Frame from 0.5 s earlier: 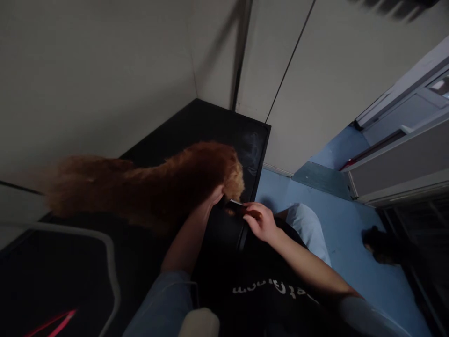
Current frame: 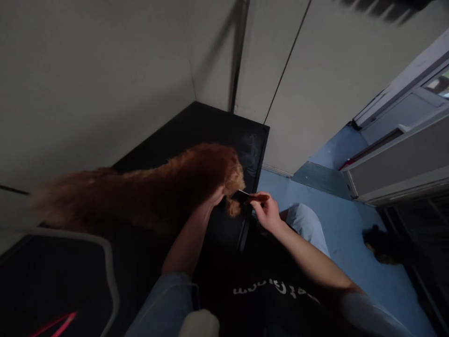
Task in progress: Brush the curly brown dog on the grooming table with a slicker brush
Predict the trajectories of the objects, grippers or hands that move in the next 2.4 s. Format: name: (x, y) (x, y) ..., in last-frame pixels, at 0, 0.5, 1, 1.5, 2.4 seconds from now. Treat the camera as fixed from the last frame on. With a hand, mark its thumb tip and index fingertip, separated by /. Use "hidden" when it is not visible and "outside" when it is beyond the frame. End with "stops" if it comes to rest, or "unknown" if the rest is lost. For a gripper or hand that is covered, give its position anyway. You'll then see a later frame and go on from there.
slicker brush with wooden handle: (250, 197) (239, 209) (260, 192) (251, 197) (247, 192)

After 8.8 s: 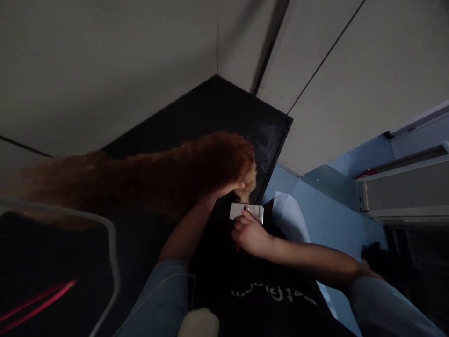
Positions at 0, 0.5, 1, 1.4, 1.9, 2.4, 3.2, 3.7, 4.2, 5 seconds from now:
slicker brush with wooden handle: (245, 217) (248, 261) (271, 184) (257, 196) (275, 185) (258, 198) (248, 227) (236, 211) (264, 198) (217, 235)
curly brown dog: hidden hidden (161, 175) (159, 176) (167, 174) (174, 173) (183, 193) (176, 194) (190, 203) (213, 229)
right hand: (231, 245)/(236, 242) (243, 275)/(245, 275) (266, 190)/(267, 188) (264, 191)/(265, 189) (268, 192)/(268, 188) (263, 201)/(263, 197) (260, 208)/(256, 205) (240, 209)/(241, 206) (263, 203)/(262, 202) (230, 259)/(215, 257)

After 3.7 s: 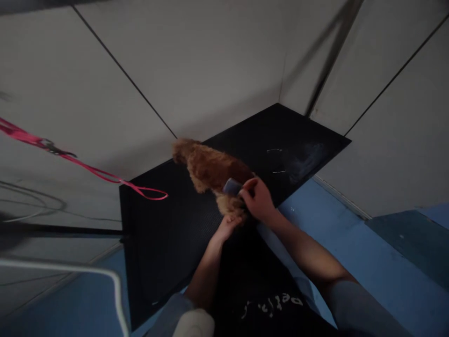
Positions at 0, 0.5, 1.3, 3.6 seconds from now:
slicker brush with wooden handle: (238, 189) (267, 194) (226, 207) (249, 236)
curly brown dog: (213, 170) (216, 175) (214, 183) (224, 160)
left hand: (242, 219)/(242, 208) (226, 221)/(220, 209) (209, 217)/(211, 201) (248, 178)/(248, 171)
right hand: (241, 189)/(243, 189) (264, 196)/(266, 197) (228, 228)/(220, 222) (250, 247)/(245, 241)

